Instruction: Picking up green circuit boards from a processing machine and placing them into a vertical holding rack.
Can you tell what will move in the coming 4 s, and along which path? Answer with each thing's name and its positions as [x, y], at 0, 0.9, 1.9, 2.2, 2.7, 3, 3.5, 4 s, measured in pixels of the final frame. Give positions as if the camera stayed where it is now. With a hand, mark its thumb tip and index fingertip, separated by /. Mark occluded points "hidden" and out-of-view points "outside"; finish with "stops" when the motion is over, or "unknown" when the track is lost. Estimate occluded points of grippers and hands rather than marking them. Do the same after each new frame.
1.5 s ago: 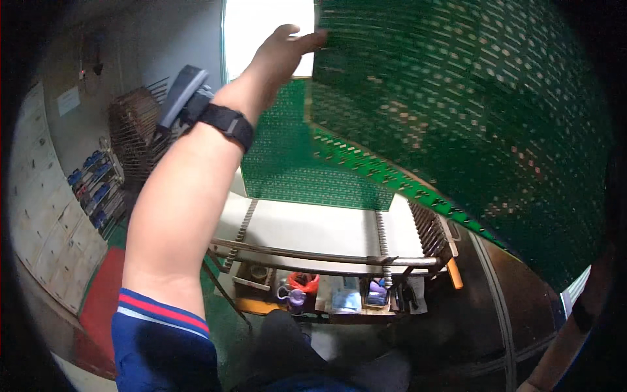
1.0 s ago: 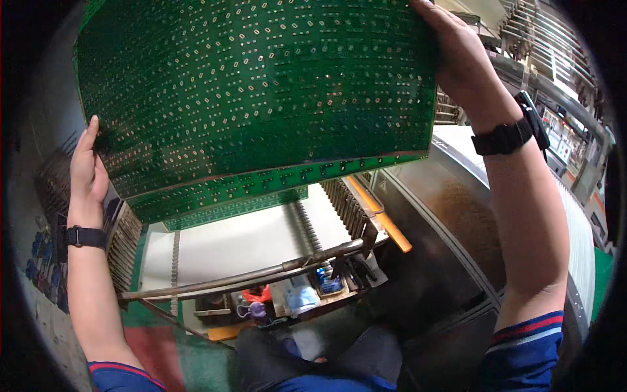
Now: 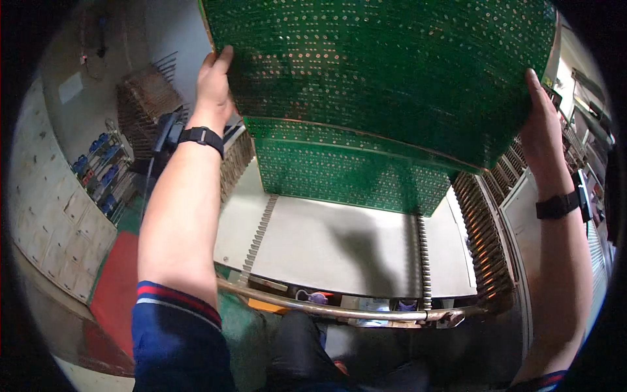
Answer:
green circuit board: [382, 59] [366, 81] [357, 132] [376, 129] stops
left hand: [230, 43]/[234, 42] [235, 48]/[208, 53] [254, 46]/[242, 34] [477, 253]/[504, 215] [477, 300]/[497, 272] [472, 300]/[482, 274] [468, 294]/[492, 285] [470, 298]/[489, 285]
right hand: [531, 69]/[510, 69] [502, 80]/[488, 81] [498, 146]/[501, 124] [482, 270]/[478, 224] [467, 298]/[468, 270] [460, 301]/[462, 277] [459, 306]/[464, 278] [460, 309]/[464, 272]

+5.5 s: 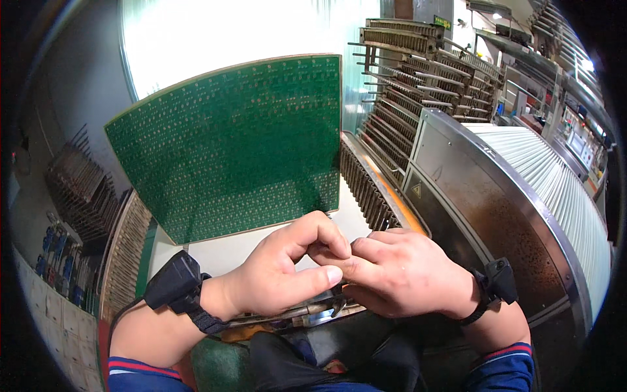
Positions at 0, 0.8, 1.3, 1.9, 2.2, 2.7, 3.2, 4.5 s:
left hand: [340, 277]/[338, 258] [338, 272]/[337, 261] [334, 265]/[334, 254] [325, 265]/[326, 261] [320, 263]/[328, 257] [324, 267]/[332, 261] [329, 268]/[334, 261] [330, 259]/[336, 246]
right hand: [353, 288]/[336, 265] [354, 290]/[341, 266] [357, 289]/[336, 261] [352, 287]/[349, 274] [354, 283]/[352, 273] [360, 285]/[352, 273] [364, 284]/[346, 269] [359, 271]/[353, 255]

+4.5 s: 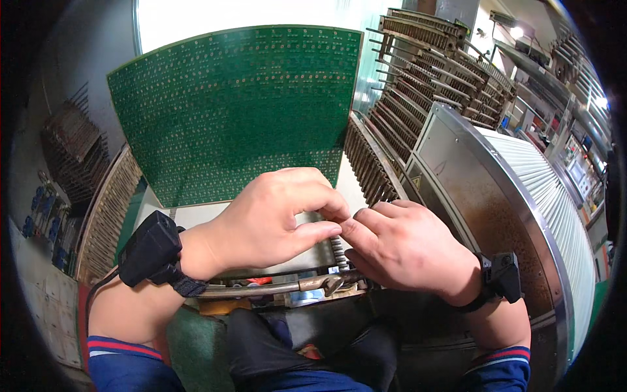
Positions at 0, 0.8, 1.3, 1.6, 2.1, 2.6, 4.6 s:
left hand: [331, 231]/[340, 218] [334, 238]/[353, 225] [348, 259]/[376, 245] [344, 257]/[366, 248] [325, 253]/[312, 242] [300, 235]/[300, 218] [224, 153]/[232, 134]
right hand: [359, 248]/[355, 231] [358, 251]/[357, 235] [359, 257]/[369, 248] [357, 257]/[363, 245] [521, 199]/[516, 166] [538, 211]/[538, 200] unknown

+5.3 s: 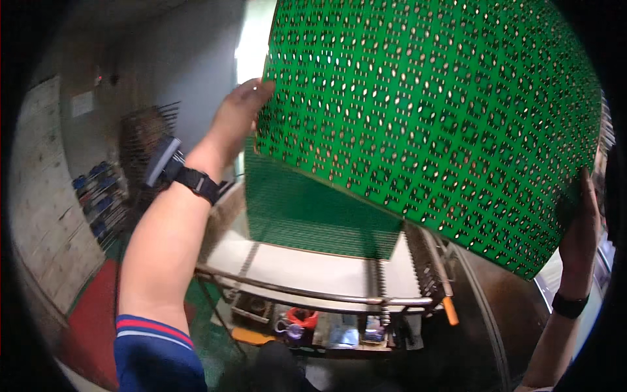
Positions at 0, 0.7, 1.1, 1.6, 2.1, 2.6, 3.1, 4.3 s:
green circuit board: [431, 113] [355, 149] [340, 129] [330, 129] [328, 149] [326, 192] [324, 201] [324, 201]
left hand: [270, 82]/[278, 81] [207, 140]/[219, 137] [225, 138]/[230, 134] [243, 160]/[242, 157] [241, 167]/[236, 172] [244, 166]/[235, 160] [268, 175]/[272, 164] [359, 296]/[359, 291]
right hand: [585, 186]/[585, 161] [469, 152]/[459, 149] [470, 134]/[463, 131] [438, 143]/[434, 136] [419, 144]/[418, 142] [443, 147]/[445, 146] [398, 250]/[400, 243] [374, 294]/[388, 283]

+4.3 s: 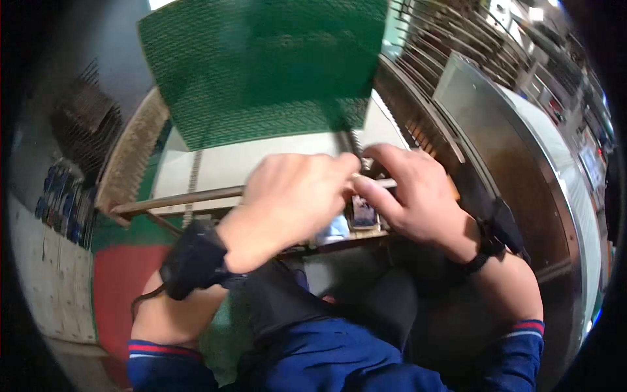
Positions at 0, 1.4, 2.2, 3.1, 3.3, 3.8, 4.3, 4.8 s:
slotted metal board rack: [274, 152] [274, 152] [274, 152] [274, 152] [274, 152] [274, 152] [297, 146] [284, 154]
left hand: [340, 183]/[338, 176] [345, 179]/[333, 166] [223, 159]/[223, 146] [226, 162]/[226, 147] [223, 164]/[223, 148] [221, 164]/[222, 149] [195, 141]/[193, 126] [117, 130]/[121, 125]
right hand: [361, 180]/[377, 161] [358, 175]/[362, 144] [400, 95]/[394, 92] [403, 87]/[401, 81] [401, 86]/[401, 80] [401, 87]/[399, 82] [392, 88]/[391, 84] [399, 91]/[399, 86]

